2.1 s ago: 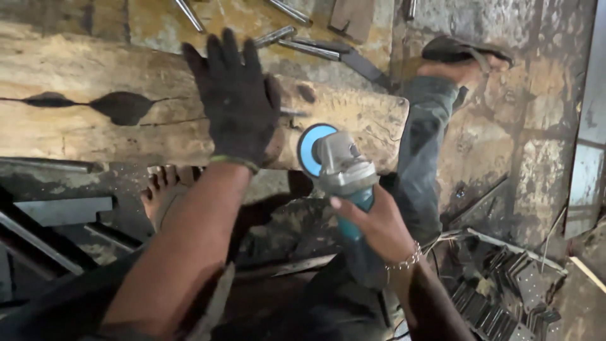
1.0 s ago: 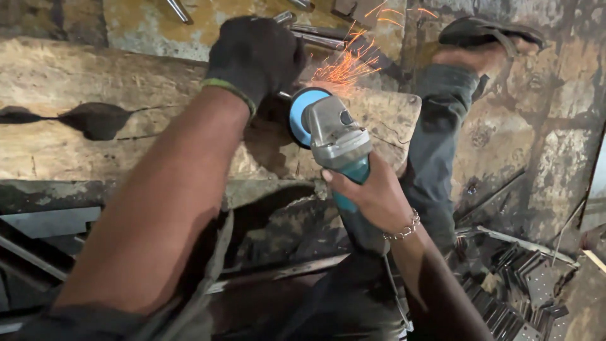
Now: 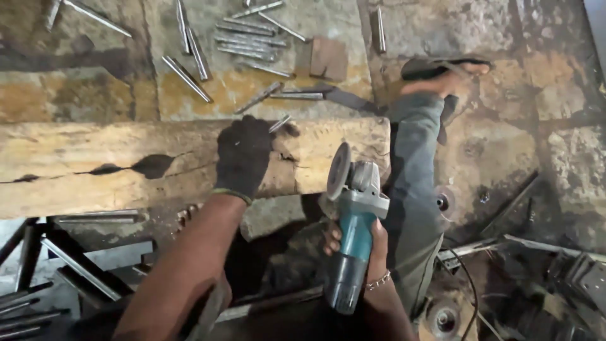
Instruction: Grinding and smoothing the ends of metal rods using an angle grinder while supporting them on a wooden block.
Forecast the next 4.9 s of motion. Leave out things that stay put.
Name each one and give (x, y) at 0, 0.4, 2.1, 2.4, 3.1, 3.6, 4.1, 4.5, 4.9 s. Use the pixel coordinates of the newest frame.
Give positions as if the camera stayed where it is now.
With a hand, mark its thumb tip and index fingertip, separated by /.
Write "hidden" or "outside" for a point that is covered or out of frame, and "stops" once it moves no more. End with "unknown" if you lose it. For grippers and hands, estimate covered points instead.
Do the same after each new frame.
teal angle grinder with blue disc: (357, 223) (368, 230) hidden (365, 222) (364, 226) stops
short steel rod: (276, 127) (272, 123) (455, 124) (442, 112) (437, 111) (430, 106) (427, 105) (440, 115) (401, 87)
left hand: (264, 134)/(263, 134) (275, 123)/(270, 120) (447, 142)/(450, 100) (437, 125)/(447, 81) (432, 117)/(442, 76) (425, 107)/(437, 69) (421, 104)/(439, 70) (427, 121)/(449, 81) (394, 94)/(411, 76)
right hand: (381, 219)/(336, 215) (395, 230)/(345, 220) unknown

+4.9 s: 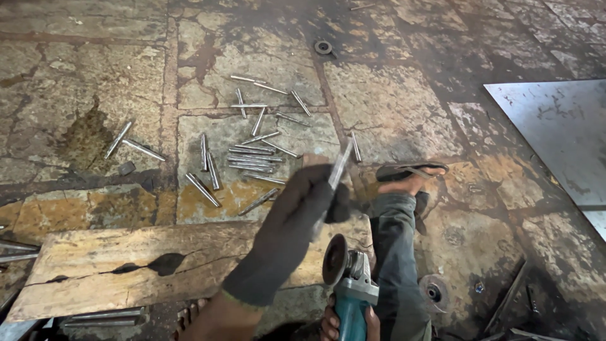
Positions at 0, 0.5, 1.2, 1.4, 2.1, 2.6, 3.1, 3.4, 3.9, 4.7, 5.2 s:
teal angle grinder with blue disc: (353, 307) (352, 300) (315, 276) (306, 261) (294, 266) (304, 273) (305, 253) (303, 257) (297, 255) (309, 260) (295, 269)
short steel rod: (332, 188) (252, 239) (241, 241) (243, 244) (250, 232) (251, 225) (253, 228) (252, 227) (250, 216) (238, 229) (231, 237)
left hand: (327, 193)/(339, 179) (244, 239)/(246, 238) (234, 219)/(223, 199) (234, 223)/(225, 201) (238, 207)/(230, 186) (244, 200)/(237, 175) (247, 211)/(244, 188) (247, 206)/(241, 178) (255, 193)/(246, 198) (228, 208)/(223, 190) (225, 225)/(218, 195)
right hand: (372, 310)/(333, 301) (372, 295)/(333, 291) (312, 272)/(311, 270) (295, 262)/(302, 254) (277, 272)/(291, 253) (290, 281)/(301, 268) (294, 257)/(300, 250) (290, 264)/(300, 254) (284, 267)/(295, 247) (293, 269)/(307, 255) (279, 275)/(295, 261)

